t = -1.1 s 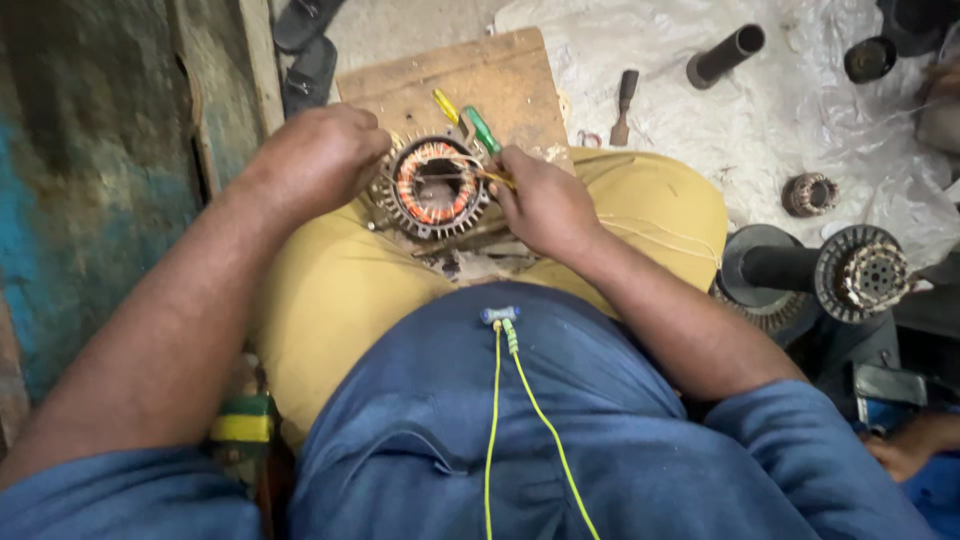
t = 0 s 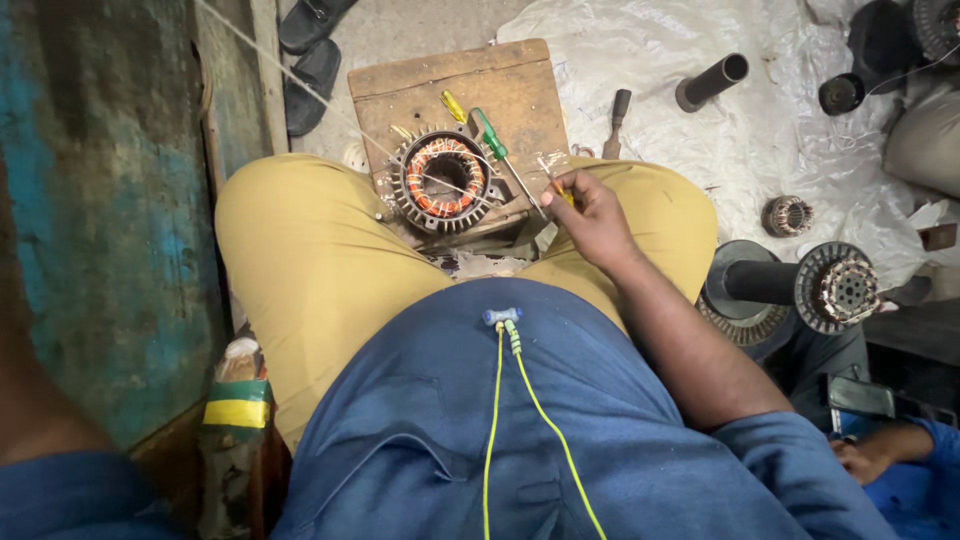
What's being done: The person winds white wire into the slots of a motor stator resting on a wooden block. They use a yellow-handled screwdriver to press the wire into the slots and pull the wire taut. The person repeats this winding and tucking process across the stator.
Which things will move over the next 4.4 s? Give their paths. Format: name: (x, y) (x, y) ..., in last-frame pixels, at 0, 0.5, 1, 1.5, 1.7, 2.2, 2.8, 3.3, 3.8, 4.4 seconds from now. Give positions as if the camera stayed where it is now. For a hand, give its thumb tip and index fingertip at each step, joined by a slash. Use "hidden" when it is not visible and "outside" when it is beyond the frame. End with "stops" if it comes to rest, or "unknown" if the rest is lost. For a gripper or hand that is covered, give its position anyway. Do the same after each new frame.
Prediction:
small yellow-handled screwdriver: (559, 189) (556, 200) (514, 139) (516, 159) stops
white wire: hidden hidden (439, 193) (448, 198) (450, 194) (443, 171) (472, 176) (460, 190) (460, 184) (346, 149)
right hand: (548, 200)/(551, 196) (550, 211)/(553, 184) (522, 172)/(512, 147) (530, 150)/(531, 128) (488, 175)/(492, 149) (467, 170)/(474, 171) (546, 200)/(546, 194) (578, 246)/(573, 248) (575, 240)/(562, 231) (358, 111)/(336, 93)

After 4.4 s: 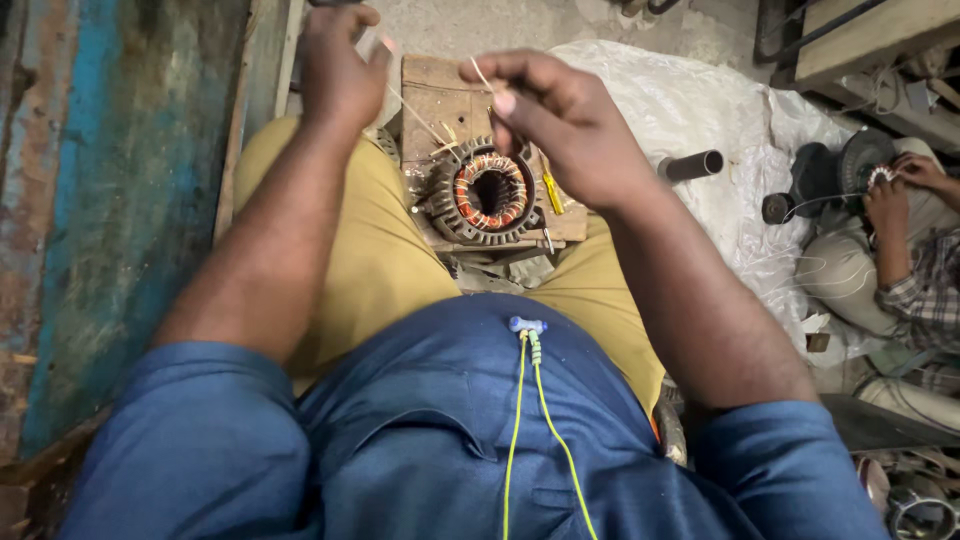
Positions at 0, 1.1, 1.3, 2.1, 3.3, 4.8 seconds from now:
white wire: (425, 123) (496, 188) (500, 220) (549, 216) (481, 190) (476, 241)
left hand: (384, 41)/(377, 18) (458, 159)/(463, 154) (452, 161)/(458, 150) (476, 215)/(476, 218) (444, 155)/(464, 144) unknown
right hand: (499, 105)/(474, 74) (567, 237)/(548, 229) (561, 292)/(542, 286) (615, 237)/(620, 220) (487, 203)/(486, 181) (476, 184)/(480, 152)

